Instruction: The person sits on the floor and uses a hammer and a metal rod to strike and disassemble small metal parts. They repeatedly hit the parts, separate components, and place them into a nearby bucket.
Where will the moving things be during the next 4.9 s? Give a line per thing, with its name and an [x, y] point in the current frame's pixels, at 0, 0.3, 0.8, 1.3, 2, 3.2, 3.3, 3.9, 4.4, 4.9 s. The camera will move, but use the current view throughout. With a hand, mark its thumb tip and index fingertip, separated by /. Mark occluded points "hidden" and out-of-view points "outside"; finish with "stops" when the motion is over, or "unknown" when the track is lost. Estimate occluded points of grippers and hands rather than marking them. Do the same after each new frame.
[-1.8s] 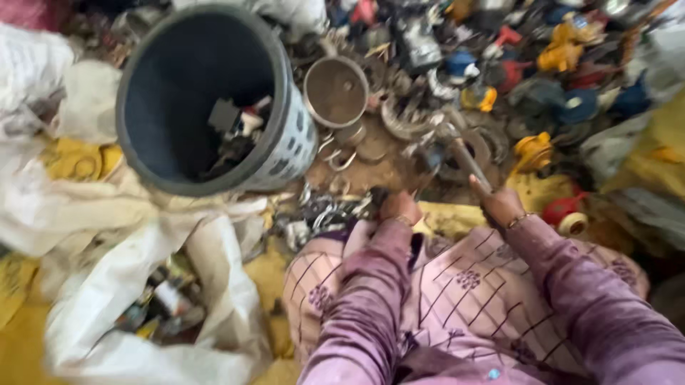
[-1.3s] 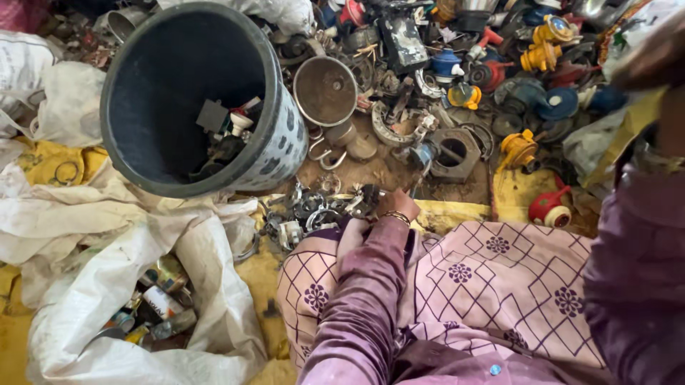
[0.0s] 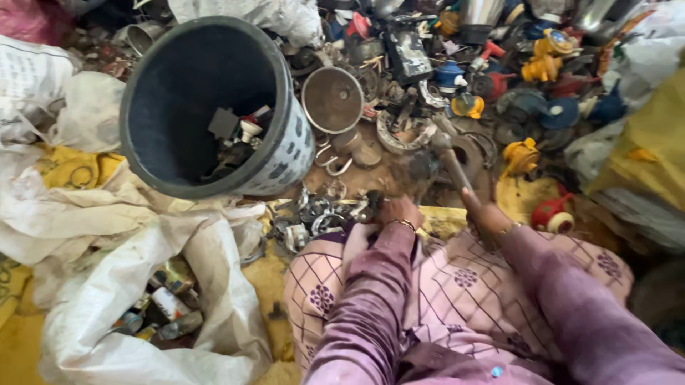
hammer with wooden handle: [455, 171] [497, 207] [501, 275] stops
red-handled pliers: hidden hidden [442, 217] [465, 223] [475, 226] [464, 243] [463, 246] [469, 267] [473, 258] [475, 256]
blue-grey gas regulator: [421, 167] [424, 157] [478, 166] [502, 179] [530, 182] [511, 207] [512, 209] [538, 244] [543, 231] [533, 221]
left hand: [415, 208]/[406, 207] [414, 206]/[405, 196] [428, 236]/[424, 218] [454, 245]/[443, 229] [457, 248]/[456, 225] [462, 281]/[474, 260] [459, 286]/[475, 264] [449, 303]/[477, 295] [466, 270]/[476, 276] [480, 275]/[489, 258]
right hand: [462, 179]/[470, 208] [491, 220]/[497, 243] [492, 210]/[504, 198] [514, 196]/[531, 191] [563, 179]/[559, 166] [567, 240]/[559, 208] [565, 244]/[560, 212] [552, 261]/[578, 205] [565, 209]/[553, 207] [543, 218]/[541, 207]

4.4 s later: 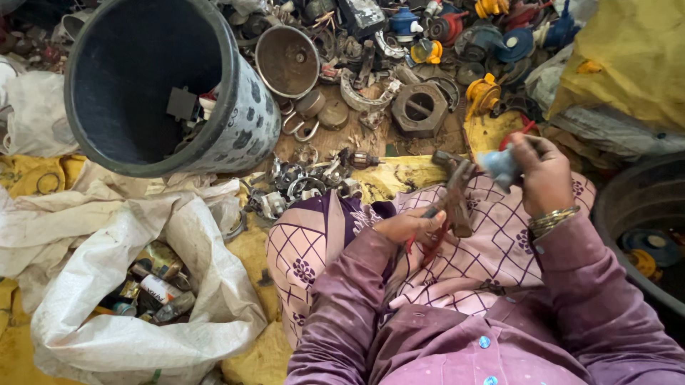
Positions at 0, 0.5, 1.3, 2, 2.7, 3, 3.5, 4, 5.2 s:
hammer with wooden handle: [458, 207] [458, 207] [458, 207] [458, 207] [458, 188] [454, 192] [475, 168] [499, 79] [441, 124]
red-handled pliers: [444, 203] [445, 200] [457, 199] [461, 193] [384, 129] [399, 153] [401, 150] [416, 140] hidden
blue-grey gas regulator: [503, 164] [495, 157] [495, 156] [495, 153] [387, 99] [396, 125] [405, 126] [412, 119] [408, 117]
left hand: [438, 215]/[450, 221] [450, 217]/[459, 201] [460, 228]/[457, 180] [471, 221]/[448, 226] [401, 144]/[381, 149] [409, 168]/[389, 169] [414, 161]/[398, 168] [422, 154]/[410, 155] [419, 153]/[410, 152]
right hand: [521, 138]/[511, 139] [504, 152]/[502, 142] [495, 146]/[510, 138] [511, 136]/[516, 140] [458, 173]/[458, 173] [457, 181]/[458, 178] [474, 167]/[460, 172] [526, 132]/[528, 129] [453, 143]/[472, 146]

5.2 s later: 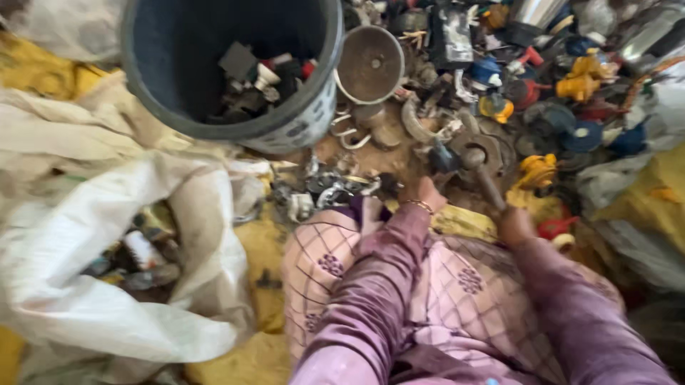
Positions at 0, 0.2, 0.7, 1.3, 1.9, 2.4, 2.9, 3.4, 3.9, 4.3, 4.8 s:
hammer with wooden handle: [487, 184] [518, 171] [628, 151] [654, 192] [481, 184] [677, 109] [565, 136] [653, 167] [465, 200] [469, 243] [471, 238]
red-handled pliers: hidden hidden hidden hidden hidden [425, 188] hidden hidden hidden [426, 166] [388, 190]
blue-grey gas regulator: [443, 158] [446, 159] [439, 162] [435, 163] [437, 163] [436, 165] [440, 166] [433, 169] [430, 164] [434, 183] [436, 181]
left hand: [441, 197]/[432, 191] [443, 197]/[434, 190] [432, 202]/[427, 197] [427, 201]/[425, 196] [427, 200]/[424, 192] [419, 205]/[415, 201] [423, 200]/[420, 194] [416, 206]/[407, 199] [417, 203]/[409, 196] [435, 191]/[422, 182] [381, 180]/[390, 180]
right hand: [477, 200]/[493, 210] [520, 192]/[529, 197] [537, 159]/[549, 161] [639, 170]/[619, 171] [478, 203]/[490, 214] [645, 127]/[651, 105] [554, 174]/[571, 163] [621, 185]/[630, 169] [477, 234]/[488, 249] [460, 269]/[467, 243] [464, 245]/[475, 224]

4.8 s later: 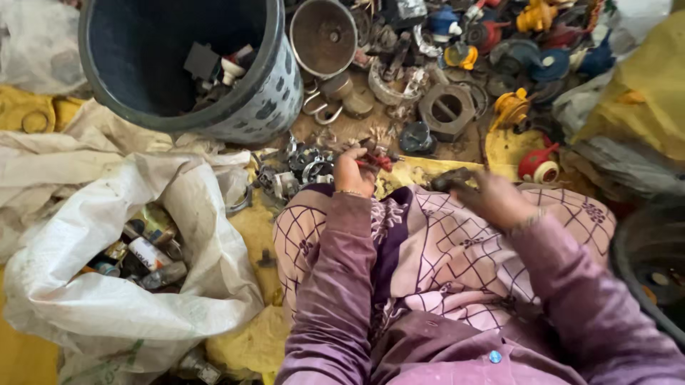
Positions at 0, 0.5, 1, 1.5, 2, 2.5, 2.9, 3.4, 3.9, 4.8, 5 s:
hammer with wooden handle: [462, 187] [470, 192] [479, 197] [479, 197] [485, 181] [605, 67] [485, 106] [517, 147] [435, 189] [443, 202] [443, 202]
red-handled pliers: [371, 157] [379, 151] [386, 150] [385, 147] [385, 151] [384, 152] [384, 149] [380, 153] [384, 162] [352, 146] [362, 152]
blue-grey gas regulator: [416, 138] [418, 142] [447, 111] [447, 113] [447, 113] [447, 113] [447, 113] [447, 113] [447, 113] [464, 174] [495, 158]
left hand: [363, 148]/[372, 146] [373, 137]/[378, 138] [378, 140]/[385, 142] [382, 136]/[389, 137] [378, 131]/[384, 132] [378, 137]/[383, 139] [376, 134]/[383, 137] [371, 134]/[374, 142] [381, 141]/[381, 155] [370, 162]/[353, 146] [388, 166]/[384, 156]
right hand: [453, 194]/[462, 172] [411, 143]/[428, 145] [474, 140]/[449, 106] [467, 162]/[478, 141] [495, 194]/[508, 192] [606, 108]/[599, 89] [483, 122]/[502, 124] [519, 147]/[518, 148] [437, 204]/[437, 192] [457, 164]/[458, 159] [498, 151]/[486, 143]

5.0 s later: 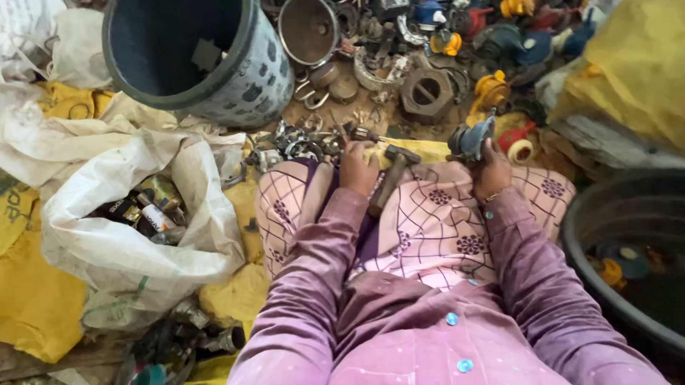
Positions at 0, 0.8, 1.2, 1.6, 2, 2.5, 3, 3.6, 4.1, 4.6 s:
blue-grey gas regulator: [472, 140] [457, 165] [452, 173] [444, 160] [418, 156] [428, 150] [434, 153] [429, 127] [416, 135] [422, 125]
left hand: [377, 152]/[373, 143] [447, 173]/[436, 142] [424, 169]/[439, 154] [430, 183]/[420, 133] [409, 172]/[394, 135] [415, 165]/[415, 134] [397, 153]/[402, 145] [421, 129]/[432, 128] [434, 166]/[412, 144] [433, 167]/[418, 149]
right hand: [486, 137]/[475, 129] [453, 145]/[441, 136] [465, 141]/[430, 144] [454, 140]/[436, 130] [418, 145]/[414, 130] [415, 161]/[423, 131] [423, 165]/[438, 127] [435, 149]/[448, 114] [435, 147]/[440, 129] [442, 146]/[438, 140]

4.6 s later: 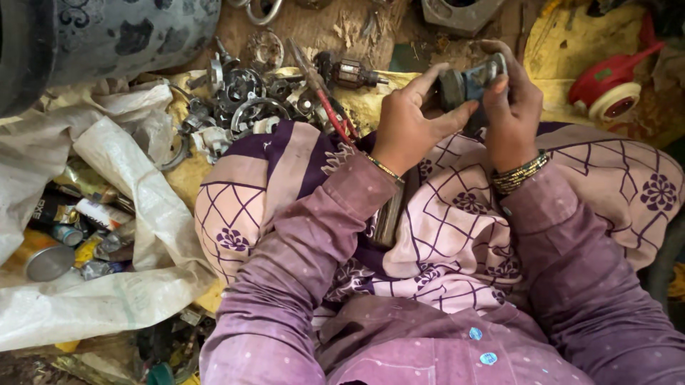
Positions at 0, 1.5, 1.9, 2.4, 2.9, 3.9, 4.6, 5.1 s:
blue-grey gas regulator: [471, 83] [466, 75] [463, 94] [461, 89] [460, 97] [469, 97] [457, 111] [458, 117]
left hand: [471, 108]/[450, 70] [472, 96]/[434, 67] [471, 110]/[461, 39] [471, 98]/[456, 44] [465, 120]/[459, 51] [475, 146]/[474, 41] [473, 104]/[447, 69] [463, 91]/[444, 87]
right hand: [494, 79]/[486, 51] [517, 55]/[468, 52] [498, 64]/[449, 66] [504, 64]/[457, 62] [509, 62]/[446, 74] [516, 59]/[449, 75] [483, 69]/[450, 90] [475, 75]/[449, 91]

